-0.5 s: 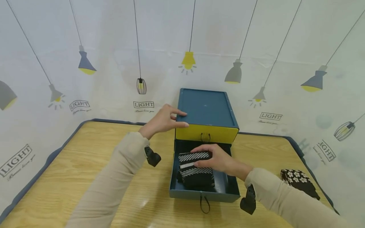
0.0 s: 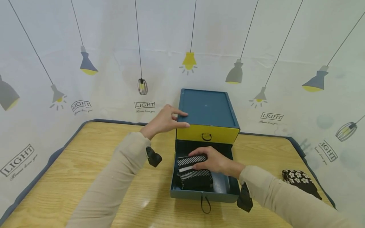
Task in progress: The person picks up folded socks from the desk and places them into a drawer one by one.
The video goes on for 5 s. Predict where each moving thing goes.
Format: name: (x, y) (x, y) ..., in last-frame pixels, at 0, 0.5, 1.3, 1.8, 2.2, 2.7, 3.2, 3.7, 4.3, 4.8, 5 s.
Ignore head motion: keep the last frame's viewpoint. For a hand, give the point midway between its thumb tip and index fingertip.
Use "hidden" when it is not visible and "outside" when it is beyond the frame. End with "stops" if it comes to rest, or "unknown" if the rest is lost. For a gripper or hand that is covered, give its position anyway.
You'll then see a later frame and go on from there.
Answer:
blue drawer with loop handle: (205, 176) (205, 176) (205, 176) (206, 175) (206, 173) (205, 161) (204, 150) stops
right hand: (190, 159) (195, 157) (210, 205) (206, 199) (207, 194) (206, 171) (205, 152) (206, 149) (201, 162) stops

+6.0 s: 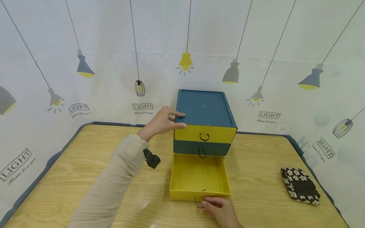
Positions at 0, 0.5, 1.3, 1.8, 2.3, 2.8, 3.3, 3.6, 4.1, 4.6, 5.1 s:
dark floral folded socks: (300, 186) (300, 186) (300, 186) (300, 186) (299, 185) (299, 186) (299, 187) (295, 185) (278, 175) (245, 178) (215, 180)
right hand: (202, 196) (201, 205) (248, 181) (287, 162) (295, 168) (295, 172) (297, 172) (299, 171) (281, 161) (244, 160) (214, 162)

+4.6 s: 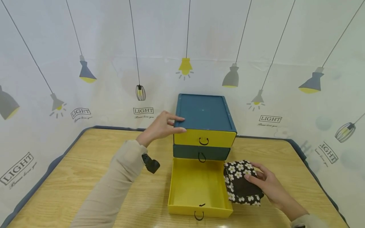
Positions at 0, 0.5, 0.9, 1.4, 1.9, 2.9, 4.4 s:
dark floral folded socks: (243, 182) (212, 184) (200, 184) (195, 182) (192, 178) stops
yellow drawer with loop handle: (200, 191) (200, 191) (200, 191) (200, 191) (200, 191) (200, 190) (201, 176)
right hand: (244, 164) (214, 166) (205, 167) (203, 167) (203, 173) (202, 213) (201, 183)

